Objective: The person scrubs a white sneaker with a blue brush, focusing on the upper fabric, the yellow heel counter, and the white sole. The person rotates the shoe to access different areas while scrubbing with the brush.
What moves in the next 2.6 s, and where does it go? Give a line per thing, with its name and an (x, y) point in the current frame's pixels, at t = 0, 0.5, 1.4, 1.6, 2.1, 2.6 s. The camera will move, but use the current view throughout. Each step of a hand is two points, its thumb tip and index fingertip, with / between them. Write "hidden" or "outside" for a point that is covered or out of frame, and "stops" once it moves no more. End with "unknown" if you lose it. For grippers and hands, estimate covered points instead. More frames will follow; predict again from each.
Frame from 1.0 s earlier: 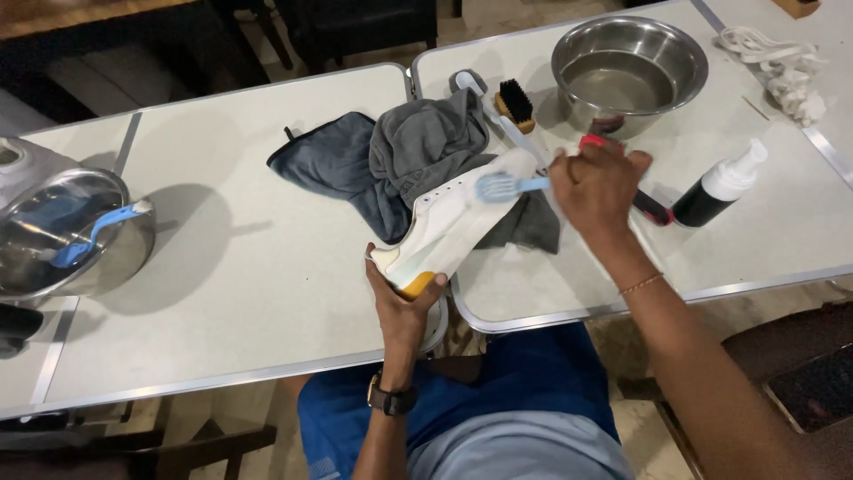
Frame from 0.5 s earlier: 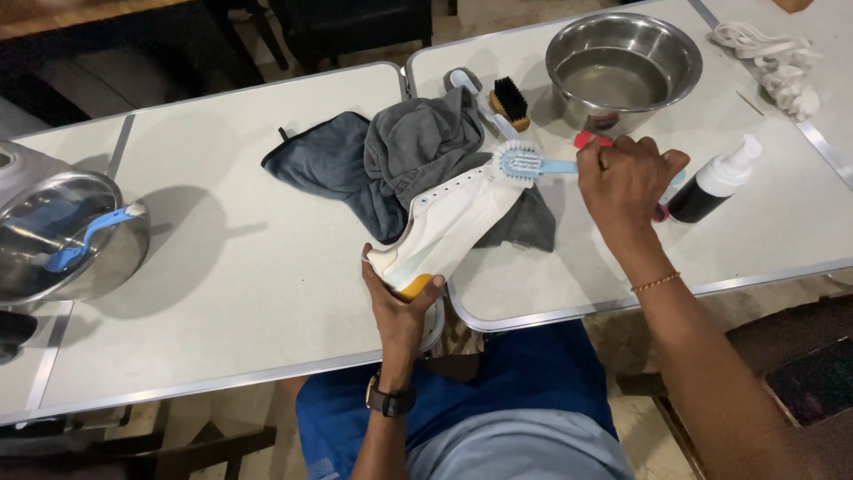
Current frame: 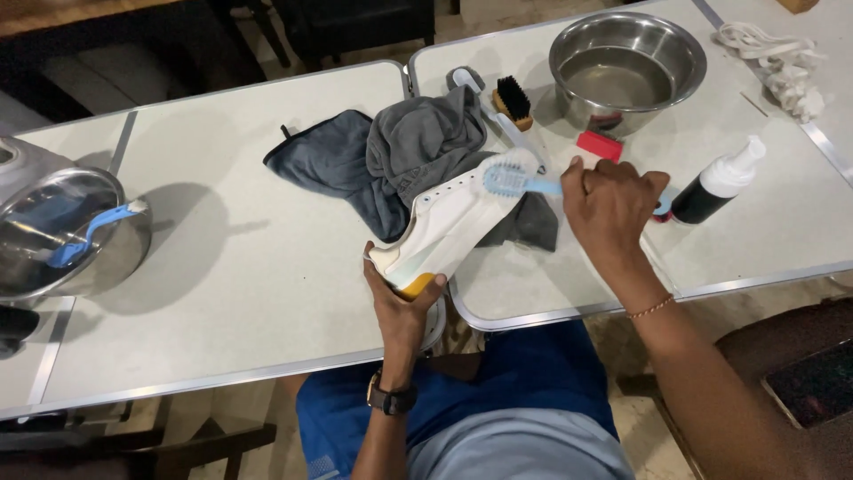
white sneaker with yellow heel: (445, 227) (447, 226) (454, 229) (464, 238) (472, 238) (474, 238)
light blue scrub brush with white bristles: (549, 188) (562, 196) (578, 180) (575, 205) (556, 200) (573, 213)
left hand: (445, 273)/(361, 243) (446, 274)/(361, 243) (449, 279)/(365, 241) (462, 295)/(381, 240) (447, 299)/(406, 252) (447, 296)/(407, 253)
right hand: (578, 163)/(582, 204) (588, 177)/(596, 224) (602, 164)/(599, 215) (589, 189)/(594, 233) (559, 195)/(572, 237) (571, 209)/(593, 251)

